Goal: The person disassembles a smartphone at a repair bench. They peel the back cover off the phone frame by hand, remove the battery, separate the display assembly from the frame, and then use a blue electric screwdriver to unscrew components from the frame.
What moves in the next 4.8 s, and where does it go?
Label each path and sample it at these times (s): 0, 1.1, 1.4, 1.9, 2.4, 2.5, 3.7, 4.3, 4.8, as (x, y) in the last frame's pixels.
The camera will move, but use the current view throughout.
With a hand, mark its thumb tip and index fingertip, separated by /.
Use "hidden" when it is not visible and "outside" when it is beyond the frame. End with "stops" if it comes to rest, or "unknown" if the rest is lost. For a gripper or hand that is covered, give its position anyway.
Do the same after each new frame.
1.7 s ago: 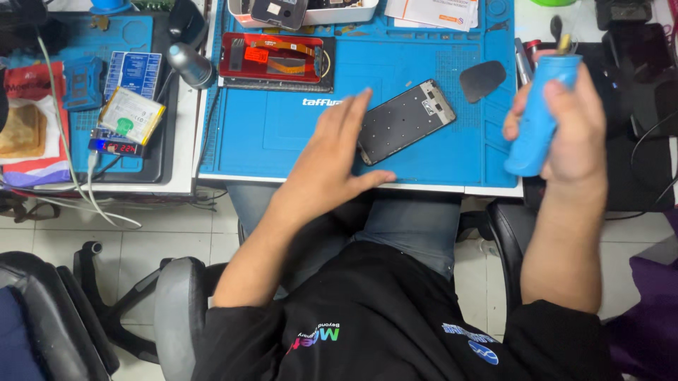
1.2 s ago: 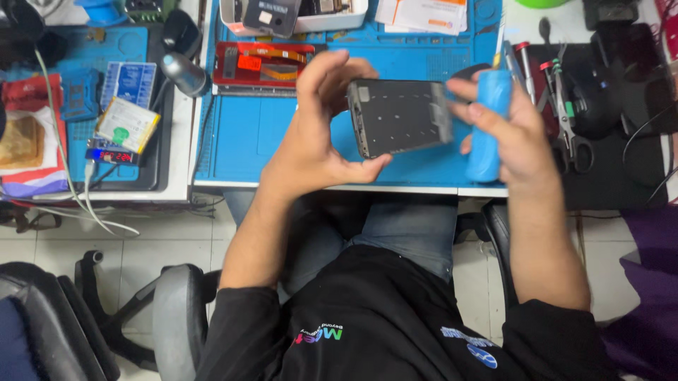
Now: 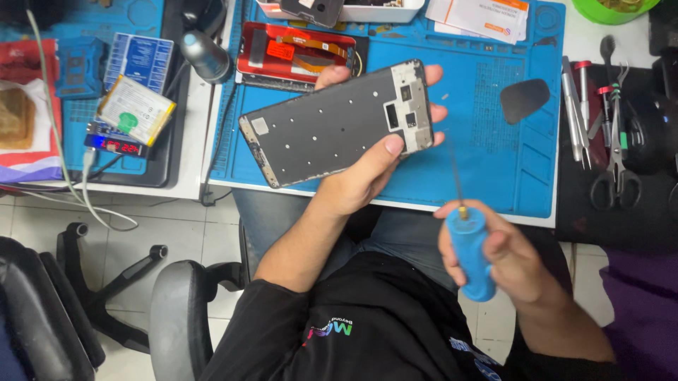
black and silver phone frame: (337, 124) (301, 122) (327, 129) (326, 117) (322, 113) (322, 115) (342, 126) (344, 122) (331, 126)
blue electric screwdriver: (470, 252) (501, 194) (485, 227) (455, 237) (453, 230) (454, 230) (517, 146) (531, 141) (529, 143)
left hand: (402, 135)/(365, 61) (360, 121)/(306, 70) (387, 133)/(330, 73) (386, 118)/(345, 60) (382, 113)/(348, 61) (384, 114)/(351, 63) (400, 136)/(372, 72) (400, 133)/(373, 69) (387, 137)/(391, 92)
right hand: (505, 234)/(442, 215) (517, 190)/(500, 139) (502, 221)/(472, 167) (462, 237)/(432, 191) (458, 229)/(429, 189) (459, 227)/(429, 187) (511, 183)/(555, 82) (528, 178)/(576, 68) (524, 182)/(562, 82)

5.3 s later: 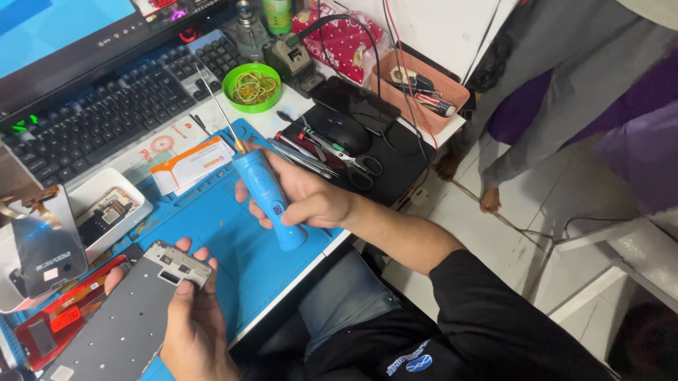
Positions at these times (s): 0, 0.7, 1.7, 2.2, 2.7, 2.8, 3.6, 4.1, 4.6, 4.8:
black and silver phone frame: (129, 317) (164, 298) (161, 298) (134, 318) (127, 322) (127, 321) (132, 314) stops
blue electric screwdriver: (269, 198) (277, 205) (281, 206) (304, 274) (310, 278) (310, 278) (307, 273) stops
left hand: (184, 284)/(121, 271) (208, 266)/(155, 246) (207, 265)/(151, 248) (173, 279)/(113, 268) (169, 279)/(108, 272) (169, 279)/(108, 270) (172, 273)/(117, 263) stops
right hand: (286, 222)/(237, 147) (296, 225)/(242, 163) (293, 214)/(247, 163) (297, 270)/(262, 258) (303, 275)/(270, 264) (302, 274)/(269, 263) (299, 272)/(268, 259) (296, 270)/(266, 257) stops

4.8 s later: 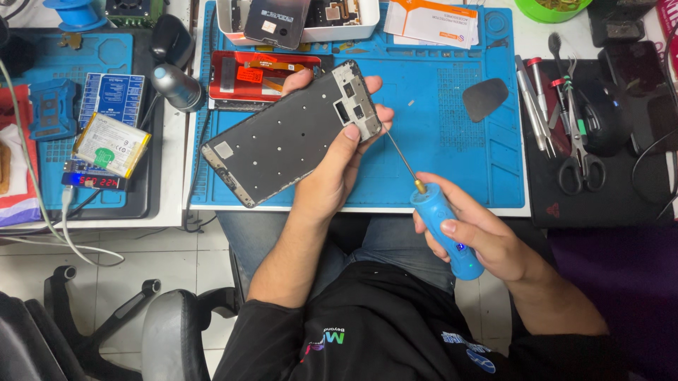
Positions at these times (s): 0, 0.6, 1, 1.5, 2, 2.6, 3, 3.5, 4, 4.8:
black and silver phone frame: (290, 133) (308, 136) (312, 135) (314, 132) (323, 126) (348, 131) (318, 121) (311, 117) (323, 118) (320, 118)
blue electric screwdriver: (447, 231) (449, 224) (451, 223) (452, 220) (599, 321) (588, 211) (464, 206) (447, 194) (451, 188) (452, 188)
left hand: (354, 126)/(310, 69) (367, 126)/(343, 75) (370, 127)/(335, 75) (373, 129)/(352, 76) (379, 123)/(338, 66) (402, 127)/(358, 71) (373, 114)/(328, 64) (367, 106)/(329, 66) (379, 108)/(342, 66) (376, 108)/(340, 68)
right hand: (447, 222)/(418, 178) (451, 217)/(423, 172) (453, 216)/(426, 171) (456, 215)/(430, 170) outside/(631, 231) (622, 197)/(565, 152) (467, 186)/(425, 170) (451, 174)/(415, 157) (453, 168)/(419, 150) (452, 170)/(420, 148)

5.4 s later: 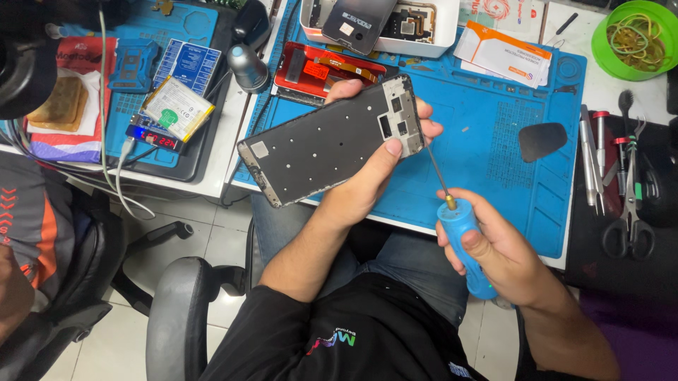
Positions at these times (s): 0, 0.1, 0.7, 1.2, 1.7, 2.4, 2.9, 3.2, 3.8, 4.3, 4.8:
black and silver phone frame: (331, 141) (332, 142) (342, 145) (349, 149) (353, 151) (357, 141) (438, 192) (461, 185) (471, 198) stops
blue electric screwdriver: (466, 249) (467, 249) (470, 241) (475, 239) (476, 234) (482, 227) (570, 248) (591, 257) (507, 260) (503, 247) (498, 237)
left hand: (398, 139)/(363, 89) (398, 141)/(366, 90) (408, 144)/(375, 92) (415, 149)/(382, 98) (419, 151)/(388, 104) (420, 145)/(393, 86) (463, 187)/(490, 191) (481, 192)/(501, 197) (455, 276)/(466, 255) (437, 253)/(436, 243) (412, 229)/(414, 229)
right hand: (471, 232)/(439, 196) (470, 231)/(439, 195) (476, 226)/(447, 187) (482, 224)/(452, 185) (483, 219)/(455, 179) (485, 217)/(460, 173) (565, 235)/(556, 180) (585, 244)/(571, 191) (501, 283)/(481, 233) (495, 268)/(472, 224) (493, 261)/(469, 215)

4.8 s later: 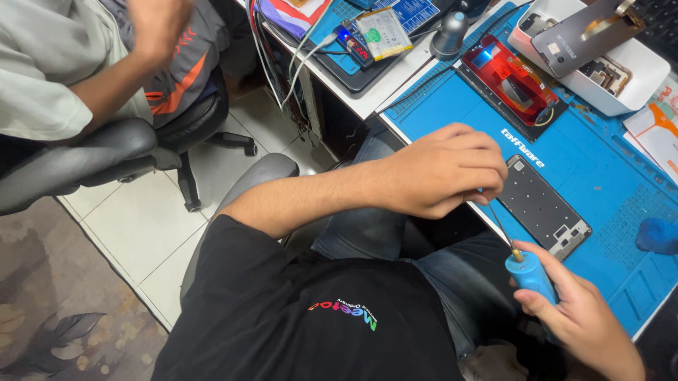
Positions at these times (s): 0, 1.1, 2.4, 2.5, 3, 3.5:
blue electric screwdriver: (532, 278) (517, 274) (486, 291) (485, 291) (487, 289) (570, 291)
left hand: (476, 199)/(481, 196) (467, 194)/(477, 185) (427, 217)/(429, 206) (425, 217)/(426, 204) (421, 169)/(419, 158) (416, 173)/(456, 130)
right hand: (514, 296)/(514, 245) (496, 287)/(499, 238) (466, 307)/(475, 258) (465, 307)/(476, 259) (463, 302)/(479, 254) (547, 293)/(573, 256)

